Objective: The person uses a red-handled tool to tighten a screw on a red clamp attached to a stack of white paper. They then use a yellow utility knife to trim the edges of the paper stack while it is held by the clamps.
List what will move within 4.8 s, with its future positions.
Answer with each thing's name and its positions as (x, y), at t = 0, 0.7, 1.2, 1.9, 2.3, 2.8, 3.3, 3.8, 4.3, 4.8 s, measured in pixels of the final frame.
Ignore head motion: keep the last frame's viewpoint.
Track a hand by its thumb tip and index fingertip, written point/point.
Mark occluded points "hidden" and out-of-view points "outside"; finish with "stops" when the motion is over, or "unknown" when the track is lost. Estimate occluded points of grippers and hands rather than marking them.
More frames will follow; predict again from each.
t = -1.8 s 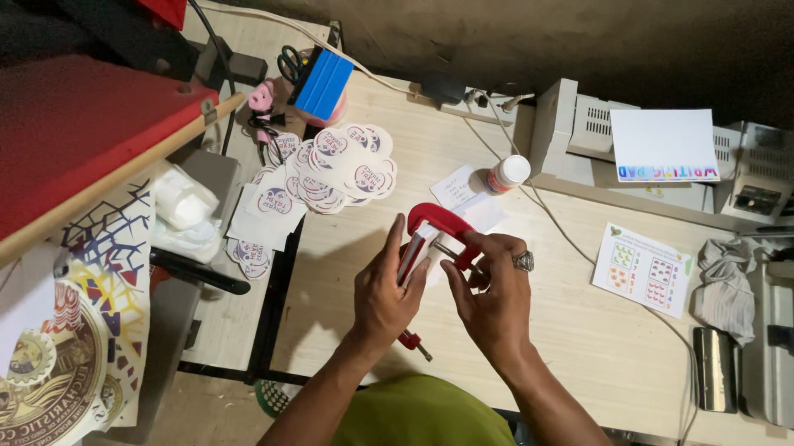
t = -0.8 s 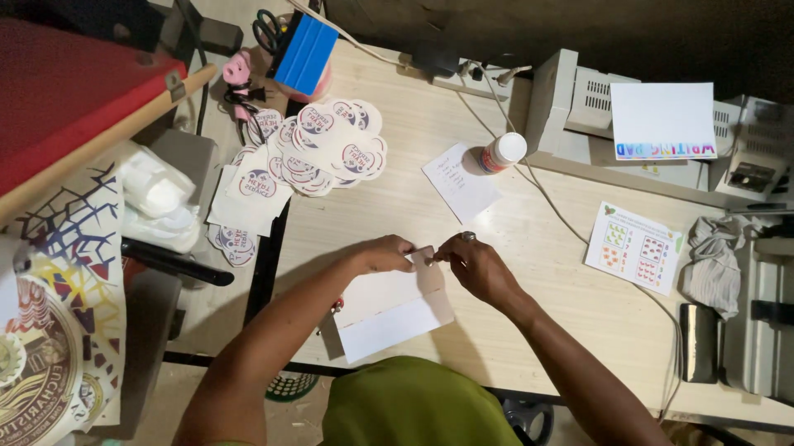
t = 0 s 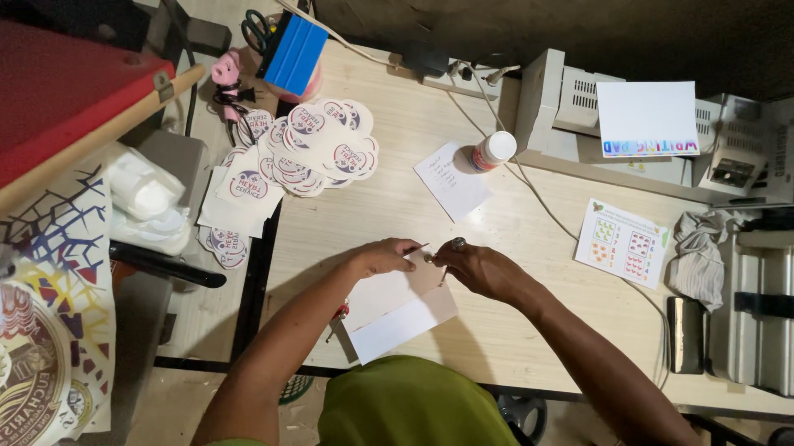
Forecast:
right hand: (450, 270)/(435, 259) (448, 260)/(438, 246) (450, 262)/(437, 252) (455, 265)/(448, 249) (450, 253)/(449, 252) (451, 255)/(448, 242) (450, 263)/(446, 256) (452, 264)/(447, 256) (452, 265)/(446, 255) (459, 263)/(447, 253)

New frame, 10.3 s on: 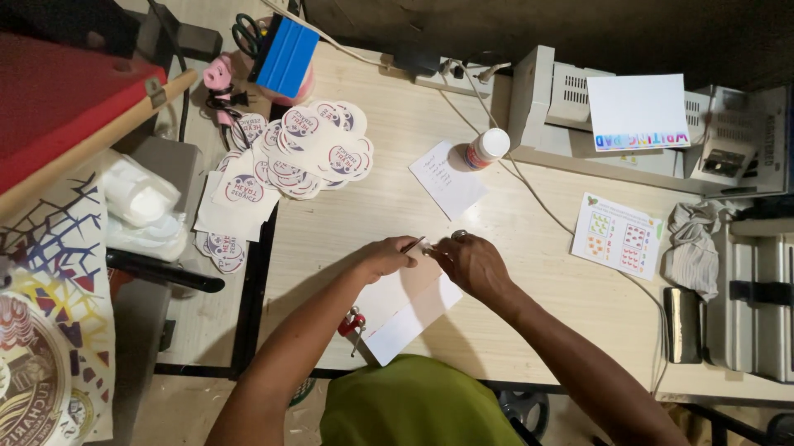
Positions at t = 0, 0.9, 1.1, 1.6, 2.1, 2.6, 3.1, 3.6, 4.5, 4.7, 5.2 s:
white paper stack between boards: (406, 304) (410, 248) (400, 228) (398, 231) (400, 227) (395, 236) (392, 228) (386, 220) (393, 226) (392, 223) (385, 215)
red C-clamp: (432, 249) (436, 200) (433, 195) (428, 193) (432, 190) (421, 193) (430, 194) (419, 191) (428, 185) (426, 183) (414, 179)
red C-clamp: (351, 325) (380, 323) (383, 315) (382, 319) (387, 317) (384, 322) (385, 321) (383, 305) (383, 326) (384, 323) (381, 314)
left hand: (416, 265)/(422, 244) (408, 227)/(403, 193) (404, 224)/(398, 189) (398, 227)/(388, 189) (401, 225)/(393, 186) (394, 226)/(382, 190) (396, 229)/(388, 190) (387, 218)/(382, 186) (395, 221)/(384, 184) (393, 220)/(381, 183) (386, 218)/(375, 181)
right hand: (434, 253)/(449, 254) (450, 241)/(458, 235) (465, 218)/(453, 237) (453, 244)/(461, 222) (451, 241)/(463, 234) (467, 224)/(473, 190) (456, 245)/(471, 226) (464, 219)/(447, 245) (454, 240)/(459, 230) (441, 240)/(460, 228) (447, 211)/(455, 218)

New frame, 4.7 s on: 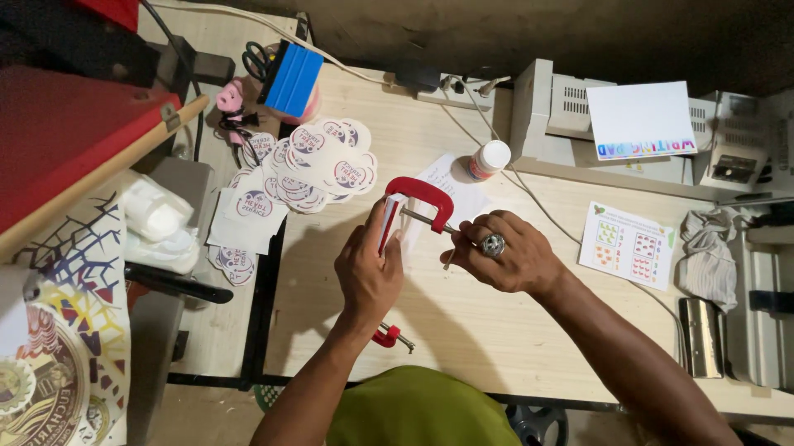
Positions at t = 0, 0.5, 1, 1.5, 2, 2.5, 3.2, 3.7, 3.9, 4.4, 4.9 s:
white paper stack between boards: (393, 238) (387, 230) (387, 236) (401, 242) (401, 249) (421, 259) (443, 280) (419, 252) (418, 242) stops
red C-clamp: (423, 198) (414, 195) (412, 201) (350, 178) (344, 199) (354, 220) (362, 248) (351, 228) (355, 221) (358, 227) (354, 244)
red C-clamp: (388, 336) (385, 327) (383, 330) (412, 313) (444, 289) (499, 255) (525, 246) (476, 222) (474, 215) stops
left hand: (395, 235)/(381, 199) (389, 233)/(376, 198) (389, 234)/(376, 203) (360, 217)/(351, 205) (367, 231)/(361, 230) (374, 274)/(360, 259) (387, 297)/(389, 280) (380, 266)/(376, 255) (383, 255)/(379, 246) (384, 256)/(380, 244) (380, 268)/(352, 227)
right hand: (440, 253)/(457, 241) (447, 224)/(455, 231) (451, 206)/(454, 230) (470, 261)/(472, 249) (438, 293)/(423, 276) (470, 284)/(470, 270) (497, 280)/(493, 259) (501, 261)/(509, 221) (477, 252)/(491, 205) (463, 246)/(465, 222) (465, 246)/(467, 226)

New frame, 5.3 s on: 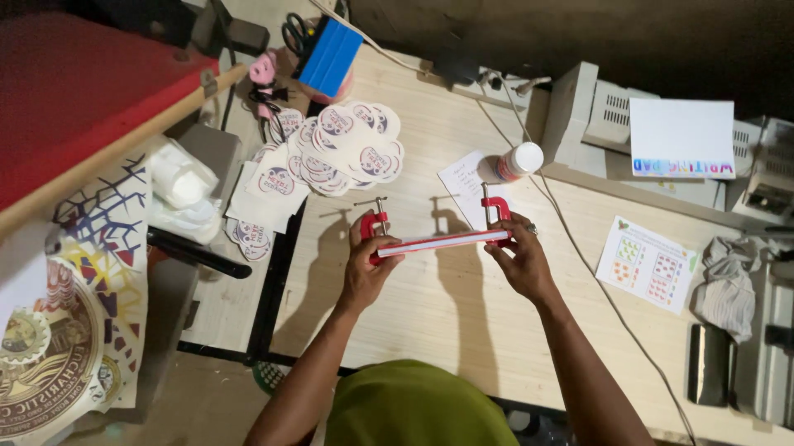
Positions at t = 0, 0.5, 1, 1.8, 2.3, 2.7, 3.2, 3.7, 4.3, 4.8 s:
white paper stack between boards: (443, 242) (418, 229) (415, 233) (426, 234) (426, 236) (432, 247) (439, 262) (471, 286) (477, 284) (476, 280)
red C-clamp: (372, 228) (344, 220) (352, 225) (359, 224) (364, 230) (365, 231) (368, 252) (399, 274) (405, 272) (407, 265)
red C-clamp: (498, 216) (476, 192) (471, 224) (479, 204) (474, 214) (485, 215) (489, 229) (523, 257) stops
blue squeegee: (330, 57) (330, 57) (344, 53) (407, 119) stops
yellow and black utility knife: hidden hidden (308, 9) (308, 9) (312, 11) outside (538, 315) (552, 356) (552, 352) (543, 334)
left hand: (403, 256)/(397, 242) (381, 248)/(372, 236) (386, 256)/(376, 244) (390, 256)/(381, 243) (398, 263)/(387, 244) (396, 264)/(390, 249) (406, 279)/(397, 270) (438, 303)/(428, 290) (443, 300)/(435, 287) (442, 292)/(436, 280)
right hand: (488, 247)/(493, 225) (476, 131)/(484, 104) (355, 75)/(364, 94) (383, 80)/(389, 58) (332, 39)/(336, 33) (459, 1)/outside (536, 292)/(528, 275) (539, 327)/(526, 307) (525, 343)/(515, 314) (530, 324)/(514, 310)

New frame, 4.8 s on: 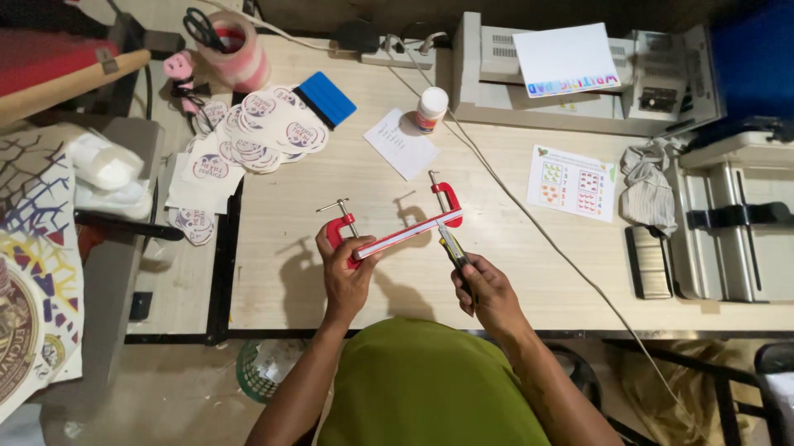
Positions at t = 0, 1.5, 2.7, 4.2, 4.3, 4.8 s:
yellow and black utility knife: (457, 256) (378, 246) (382, 246) (384, 241) stops
right hand: (468, 267)/(455, 259) (413, 271)/(391, 246) (419, 274)/(396, 249) (421, 268)/(399, 245) stops

